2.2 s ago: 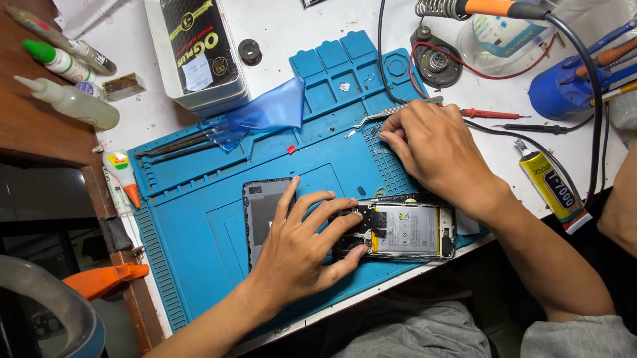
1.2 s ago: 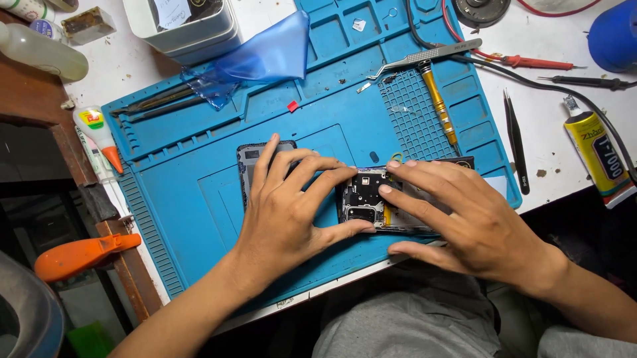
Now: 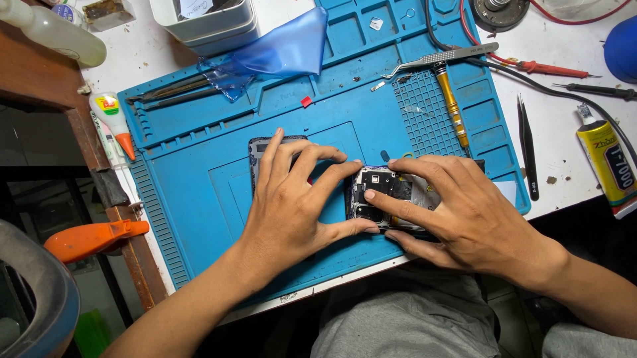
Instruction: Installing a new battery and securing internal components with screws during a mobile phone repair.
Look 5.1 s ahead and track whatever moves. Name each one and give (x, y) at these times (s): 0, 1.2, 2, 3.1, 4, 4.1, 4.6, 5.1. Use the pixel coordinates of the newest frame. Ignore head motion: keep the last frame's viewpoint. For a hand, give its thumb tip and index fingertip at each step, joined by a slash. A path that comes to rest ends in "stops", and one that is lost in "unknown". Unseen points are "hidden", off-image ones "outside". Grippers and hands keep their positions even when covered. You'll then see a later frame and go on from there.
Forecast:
opened purple and teal smartphone: (410, 201) (406, 202) (456, 186) (468, 228) (477, 229) (478, 229) (480, 225) (485, 221)
left hand: (378, 228)/(356, 163) (364, 214)/(350, 169) (368, 218)/(360, 166) (457, 261)/(453, 231) (460, 265)/(464, 238) (461, 263)/(463, 238) (464, 257)/(461, 230) (467, 257)/(466, 222)
right hand: (389, 234)/(370, 195) (387, 237)/(375, 195) (421, 230)/(466, 127) (473, 244)/(483, 166) (476, 250)/(501, 165) (476, 251)/(503, 166) (471, 246)/(506, 162) (483, 231)/(515, 148)

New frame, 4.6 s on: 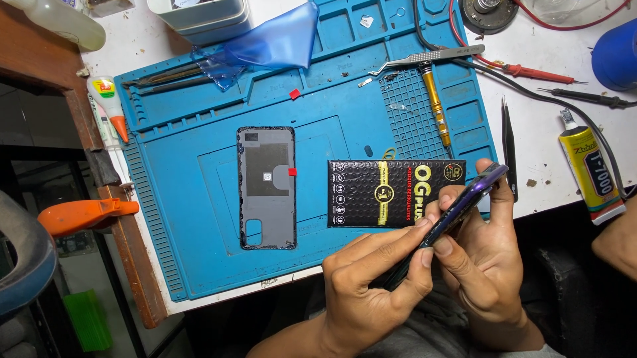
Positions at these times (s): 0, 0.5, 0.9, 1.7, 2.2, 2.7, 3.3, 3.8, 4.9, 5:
opened purple and teal smartphone: (450, 221) (453, 217) (445, 207) (431, 221) (451, 212) (488, 205) (487, 207) (433, 202) (431, 209) (433, 208)
left hand: (429, 250)/(428, 224) (430, 248)/(431, 215) (431, 220)/(434, 183) (400, 210)/(418, 183) (400, 226)/(414, 154) (457, 249)/(453, 218) (460, 253)/(450, 220) (406, 223)/(398, 183) (388, 212)/(383, 182) (388, 213)/(384, 180)
right hand: (442, 242)/(482, 163) (452, 227)/(490, 149) (436, 239)/(482, 163) (469, 197)/(467, 174) (517, 162)/(508, 140) (556, 198)/(543, 114) (513, 208)/(537, 119) (444, 196)/(480, 103) (403, 213)/(455, 129) (401, 211)/(454, 133)

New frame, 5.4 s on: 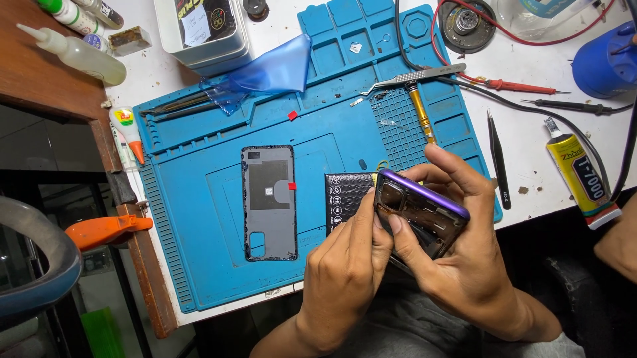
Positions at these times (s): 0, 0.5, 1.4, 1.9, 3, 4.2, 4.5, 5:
opened purple and teal smartphone: (418, 219) (418, 224) (417, 230) (429, 232) (444, 241) (416, 232) (417, 233) (413, 237)
left hand: (379, 224)/(371, 191) (388, 226)/(371, 195) (381, 227)/(368, 198) (384, 225)/(380, 201) (426, 269)/(419, 238) (414, 248)/(407, 242) (415, 251)/(404, 242) (419, 256)/(408, 242)
right hand: (391, 223)/(435, 150) (391, 231)/(435, 160) (392, 238)/(437, 170) (402, 234)/(449, 170) (468, 252)/(500, 206) (433, 246)/(436, 231) (429, 247)/(435, 231) (434, 248)/(434, 234)

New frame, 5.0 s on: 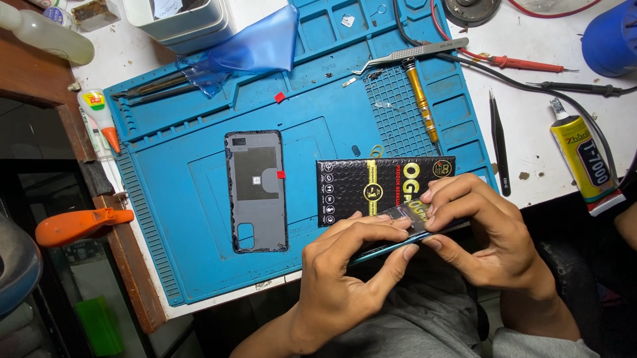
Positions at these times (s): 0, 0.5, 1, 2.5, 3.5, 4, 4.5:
left hand: (414, 250)/(403, 235) (409, 243)/(401, 231) (409, 241)/(402, 234) (395, 238)/(403, 234) (392, 240)/(403, 234) (407, 244)/(394, 237) (406, 241)/(393, 231)
right hand: (430, 240)/(430, 225) (431, 238)/(430, 223) (428, 237)/(428, 224) (424, 233)/(428, 216) (444, 238)/(434, 227) (428, 242)/(420, 222) (434, 240)/(413, 212)

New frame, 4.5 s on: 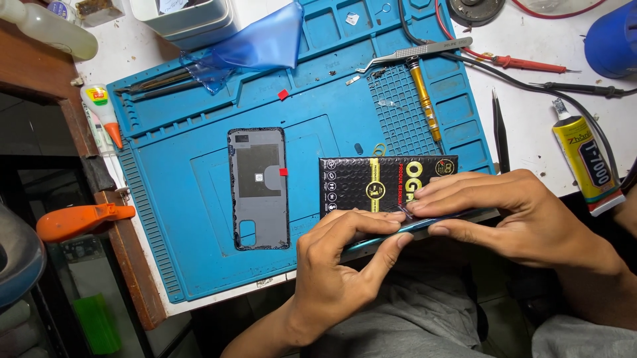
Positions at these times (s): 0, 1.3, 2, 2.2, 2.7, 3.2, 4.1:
opened purple and teal smartphone: (410, 223) (392, 222) (388, 203) (386, 207) (393, 209) (421, 228) (433, 239)
left hand: (408, 238)/(395, 228) (378, 233)/(376, 220) (380, 211)/(378, 173) (387, 217)/(393, 183) (405, 222)/(408, 190) (415, 251)/(421, 221) (410, 259)/(431, 221)
right hand: (436, 237)/(415, 209) (420, 230)/(412, 212) (431, 208)/(416, 186) (431, 208)/(417, 195) (441, 209)/(427, 190) (455, 216)/(440, 194) (507, 235)/(479, 213)

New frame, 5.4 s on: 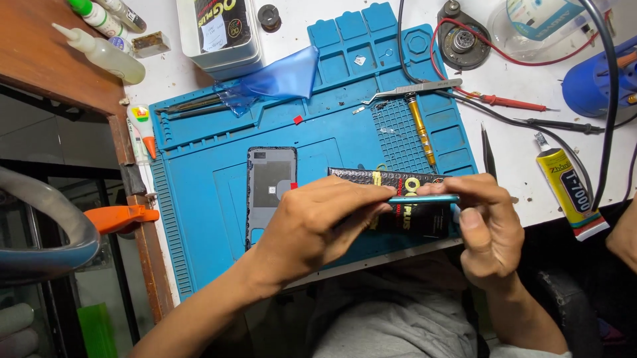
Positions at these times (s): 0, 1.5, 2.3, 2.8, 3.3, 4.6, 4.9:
opened purple and teal smartphone: (408, 202) (378, 212) (376, 208) (376, 210) (367, 200) (363, 204) (357, 220)
left hand: (382, 213)/(390, 194) (348, 222)/(358, 204) (327, 219)/(347, 199) (316, 222)/(339, 202) (312, 167)/(317, 174) (313, 166)/(327, 168) (315, 168)/(329, 159)
right hand: (465, 211)/(450, 184) (415, 219)/(413, 206) (416, 215)/(414, 204) (441, 218)/(420, 203) (445, 217)/(448, 171) (410, 243)/(414, 192) (376, 276)/(366, 185)

